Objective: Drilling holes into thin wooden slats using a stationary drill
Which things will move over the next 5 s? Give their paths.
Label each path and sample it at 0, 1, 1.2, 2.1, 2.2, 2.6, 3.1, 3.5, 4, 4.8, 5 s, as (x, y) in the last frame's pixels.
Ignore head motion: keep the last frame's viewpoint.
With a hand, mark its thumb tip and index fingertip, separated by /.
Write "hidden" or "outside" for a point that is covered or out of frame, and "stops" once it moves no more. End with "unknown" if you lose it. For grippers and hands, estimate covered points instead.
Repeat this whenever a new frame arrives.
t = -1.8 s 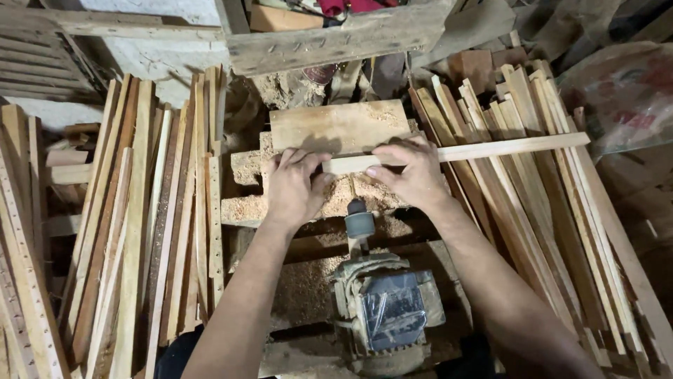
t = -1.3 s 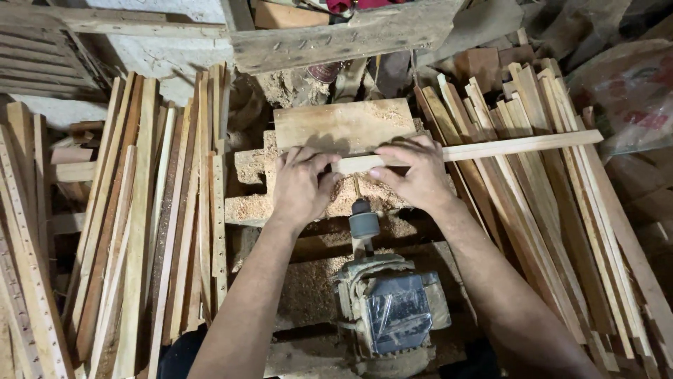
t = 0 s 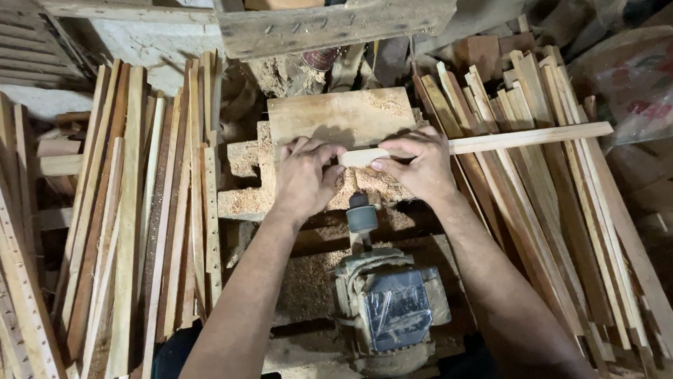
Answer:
thin pale wooden slat: (473, 144) (464, 147) (465, 147) (466, 147) (465, 147) (463, 149) (456, 149) stops
left hand: (340, 171)/(342, 155) (334, 170)/(330, 154) (335, 170)/(333, 153) (335, 169)/(334, 155) (334, 170)/(334, 158) (334, 173)/(334, 158) (331, 171)/(328, 157) (325, 172)/(321, 156) stops
right hand: (376, 166)/(383, 151) (374, 165)/(383, 149) (374, 165)/(384, 149) (375, 165)/(384, 149) (376, 166)/(385, 150) (378, 169)/(386, 153) (371, 167)/(383, 146) (383, 163)/(393, 147) stops

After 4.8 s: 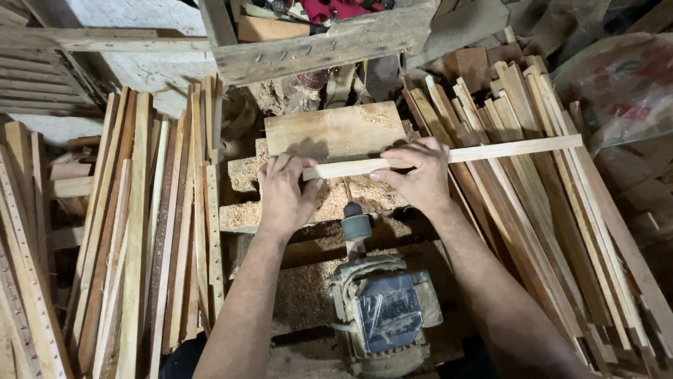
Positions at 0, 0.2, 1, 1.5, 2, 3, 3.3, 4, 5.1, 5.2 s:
thin pale wooden slat: (441, 157) (439, 157) (433, 159) (423, 158) (418, 160) (409, 160) (407, 160) (400, 157) stops
right hand: (374, 176)/(385, 158) (374, 175)/(383, 159) (376, 176)/(383, 162) (365, 175)/(372, 159) (360, 175)/(369, 162) (361, 177)/(372, 162) (361, 175)/(371, 162) (364, 170)/(375, 155) (359, 175)/(371, 162) (361, 176)/(372, 161)

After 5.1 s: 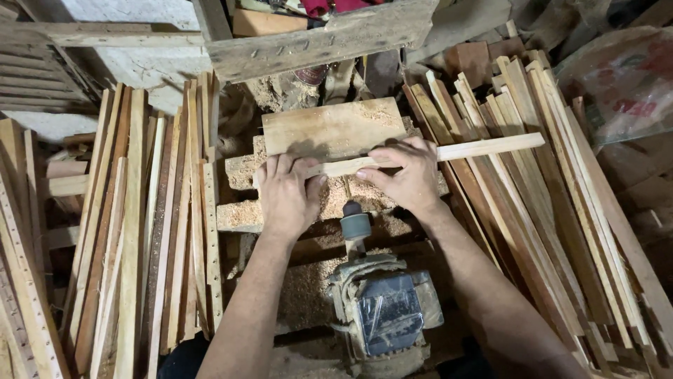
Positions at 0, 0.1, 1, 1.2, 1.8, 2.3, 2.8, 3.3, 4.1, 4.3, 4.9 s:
thin pale wooden slat: (400, 159) (399, 158) (396, 161) (387, 159) (384, 162) (383, 165) (369, 164) (368, 166) (356, 166) (354, 166) (344, 164)

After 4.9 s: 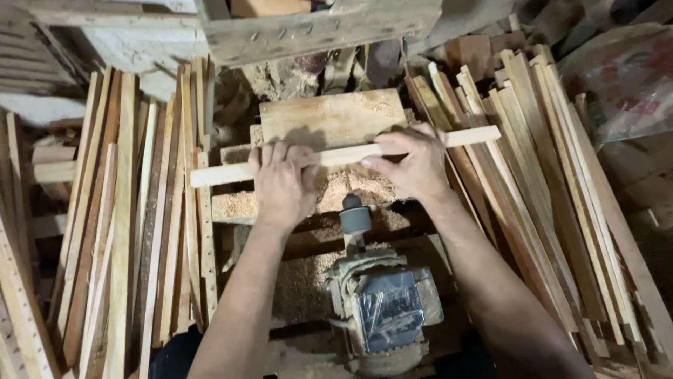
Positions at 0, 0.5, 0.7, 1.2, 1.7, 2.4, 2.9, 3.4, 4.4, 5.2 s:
thin pale wooden slat: (345, 156) (339, 160) (340, 161) (328, 158) (324, 161) (312, 159) (310, 163) (308, 166) (292, 166) (278, 165)

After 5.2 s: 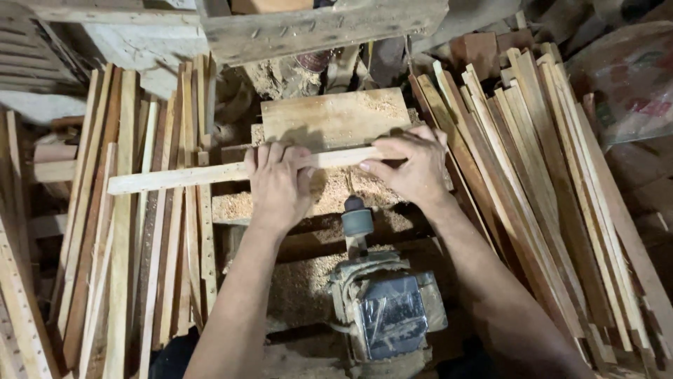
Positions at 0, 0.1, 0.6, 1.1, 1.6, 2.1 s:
thin pale wooden slat: (279, 167) (278, 168) (277, 171) (273, 171) (263, 171) (261, 174)
left hand: (310, 176)/(305, 157) (319, 174)/(317, 156) (324, 176)/(317, 163) stops

